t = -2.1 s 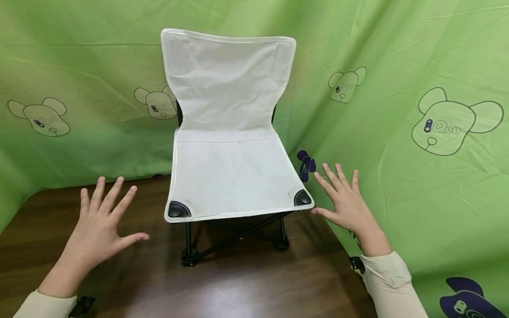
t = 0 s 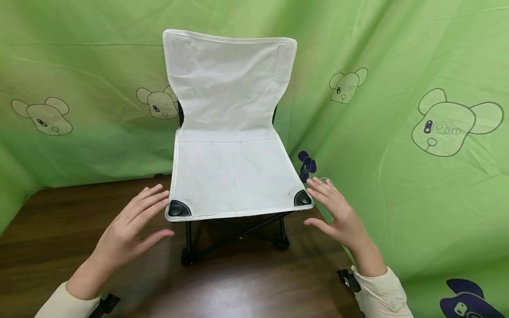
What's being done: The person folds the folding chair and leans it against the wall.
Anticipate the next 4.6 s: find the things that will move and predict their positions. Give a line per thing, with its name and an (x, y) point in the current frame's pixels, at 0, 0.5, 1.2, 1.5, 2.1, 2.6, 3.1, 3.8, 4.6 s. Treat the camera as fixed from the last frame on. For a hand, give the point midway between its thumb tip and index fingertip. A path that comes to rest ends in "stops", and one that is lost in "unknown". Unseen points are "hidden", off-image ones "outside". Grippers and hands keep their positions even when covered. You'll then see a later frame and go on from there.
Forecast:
left hand: (183, 216) (195, 220) (199, 219) (198, 217) (196, 215) (192, 207) (190, 202) (198, 202) (201, 195)
right hand: (320, 207) (317, 210) (311, 209) (311, 207) (310, 206) (307, 203) (303, 200) (307, 197) (303, 191)

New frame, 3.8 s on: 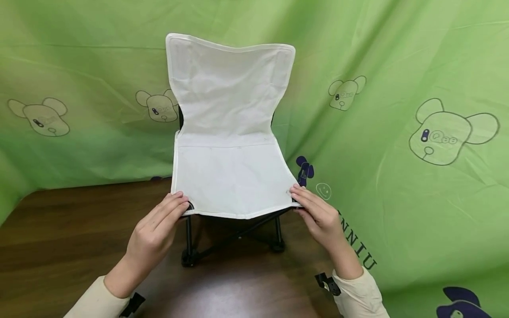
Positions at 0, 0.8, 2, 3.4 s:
left hand: (199, 208) (202, 200) (206, 186) (212, 178)
right hand: (306, 203) (302, 196) (299, 186) (298, 180)

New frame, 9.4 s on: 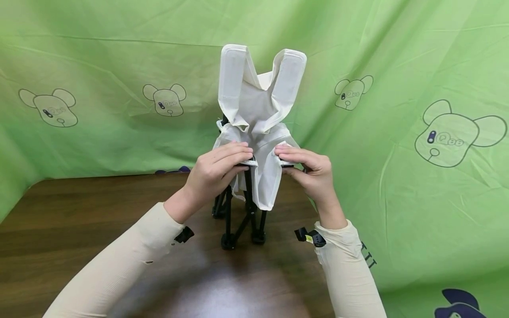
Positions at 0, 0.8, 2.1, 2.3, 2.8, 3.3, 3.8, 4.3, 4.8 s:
left hand: (264, 162) (265, 158) (270, 156) (269, 156) (268, 158) (264, 158) (255, 157) (240, 162) (233, 172)
right hand: (294, 165) (292, 163) (290, 161) (291, 161) (293, 161) (296, 161) (304, 160) (313, 160) (319, 164)

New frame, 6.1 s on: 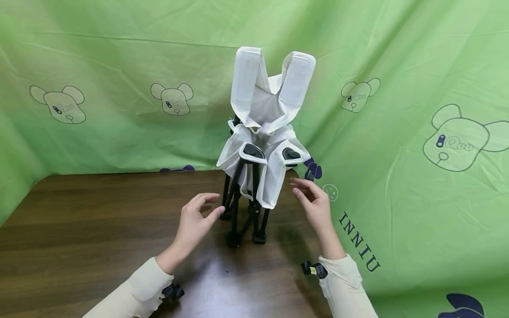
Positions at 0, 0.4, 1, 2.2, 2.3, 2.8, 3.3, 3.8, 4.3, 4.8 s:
white folding chair: (262, 143) (262, 143) (262, 143) (263, 142) (263, 142) (263, 142) (262, 139) (260, 136) stops
left hand: (236, 203) (239, 206) (244, 212) (251, 211) (251, 211) (250, 210) (251, 207) (249, 203) stops
right hand: (307, 185) (302, 191) (295, 198) (280, 208) (280, 208) (279, 208) (278, 205) (276, 203) stops

